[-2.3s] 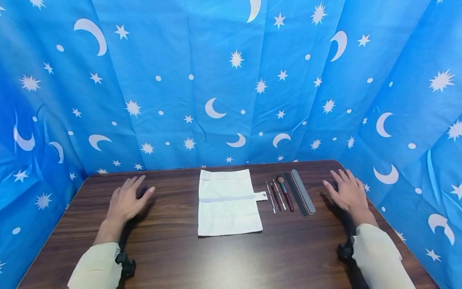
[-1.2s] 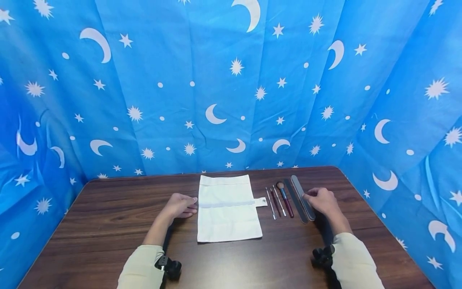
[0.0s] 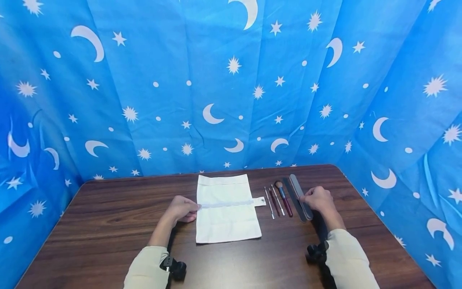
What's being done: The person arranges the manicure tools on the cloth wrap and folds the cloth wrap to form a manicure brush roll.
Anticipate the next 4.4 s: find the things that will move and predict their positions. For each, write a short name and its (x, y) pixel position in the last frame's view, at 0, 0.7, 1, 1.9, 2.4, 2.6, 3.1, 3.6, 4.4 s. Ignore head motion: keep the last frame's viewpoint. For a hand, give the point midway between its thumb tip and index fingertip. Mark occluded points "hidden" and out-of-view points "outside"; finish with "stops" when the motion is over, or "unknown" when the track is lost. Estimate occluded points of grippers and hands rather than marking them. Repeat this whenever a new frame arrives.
light gray nail file: (301, 197) (301, 196) (302, 191) (292, 180) (284, 182) (283, 181) (273, 177) (266, 173) (238, 174)
right hand: (306, 200) (307, 199) (308, 196) (296, 184) (287, 181) (284, 180) (273, 175) (268, 169) (242, 170)

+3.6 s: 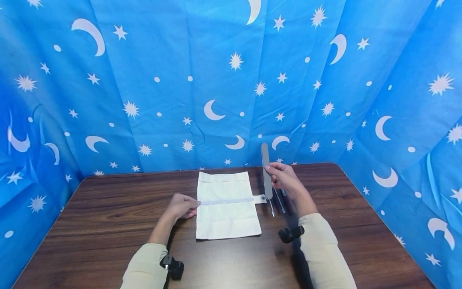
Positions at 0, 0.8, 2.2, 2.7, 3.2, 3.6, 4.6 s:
light gray nail file: (266, 171) (239, 171) (220, 179) (218, 182) stops
right hand: (268, 166) (243, 168) (225, 177) (223, 179) (223, 176) (220, 179) (219, 180)

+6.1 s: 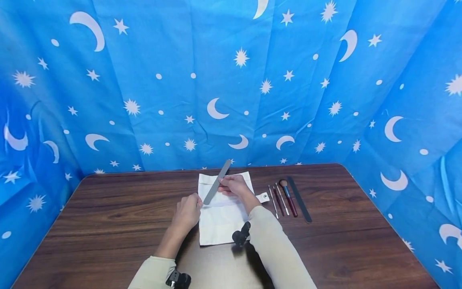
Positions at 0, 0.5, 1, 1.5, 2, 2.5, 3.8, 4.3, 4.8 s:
light gray nail file: (217, 182) (219, 179) (216, 181) (212, 189) (209, 195) stops
right hand: (223, 179) (224, 177) (221, 178) (217, 187) (213, 190) (214, 180) (215, 180) (213, 184) (215, 181)

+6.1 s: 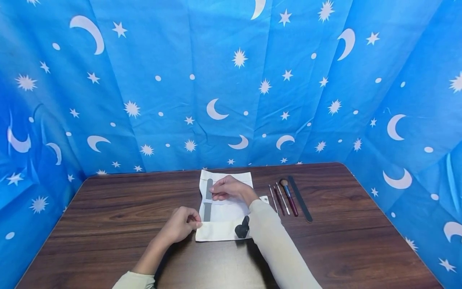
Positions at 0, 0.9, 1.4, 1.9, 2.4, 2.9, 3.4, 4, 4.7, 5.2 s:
black nail file: (300, 198) (300, 198) (300, 198) (300, 198) (300, 198) (300, 199) (301, 200) (301, 201) (297, 185) (274, 182)
left hand: (203, 224) (215, 209) stops
right hand: (213, 191) (224, 185) (243, 181) (279, 173) (302, 185) (303, 196) (302, 196) (302, 195) (300, 176) (276, 172)

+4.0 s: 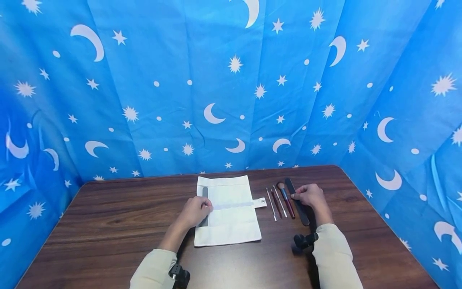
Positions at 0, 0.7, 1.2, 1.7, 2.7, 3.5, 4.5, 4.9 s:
black nail file: (297, 201) (293, 185) (271, 183) (247, 184) (228, 181) (221, 189) (217, 202) (216, 205)
right hand: (299, 195) (295, 177) (273, 174) (250, 175) (235, 177) (227, 182) (222, 195) (221, 201)

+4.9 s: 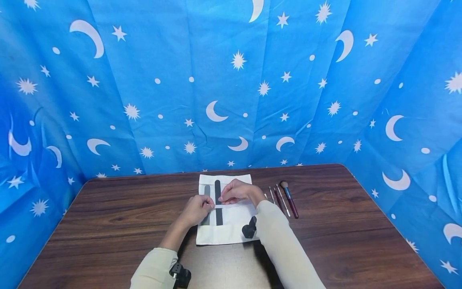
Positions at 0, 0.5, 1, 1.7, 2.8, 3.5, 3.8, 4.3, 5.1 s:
left hand: (217, 206) (217, 206) (217, 206) (216, 207) (217, 206) (227, 200) (229, 203) stops
right hand: (223, 200) (223, 197) (224, 184) (223, 191) (228, 192) (261, 177) (278, 174) (294, 178) (288, 189)

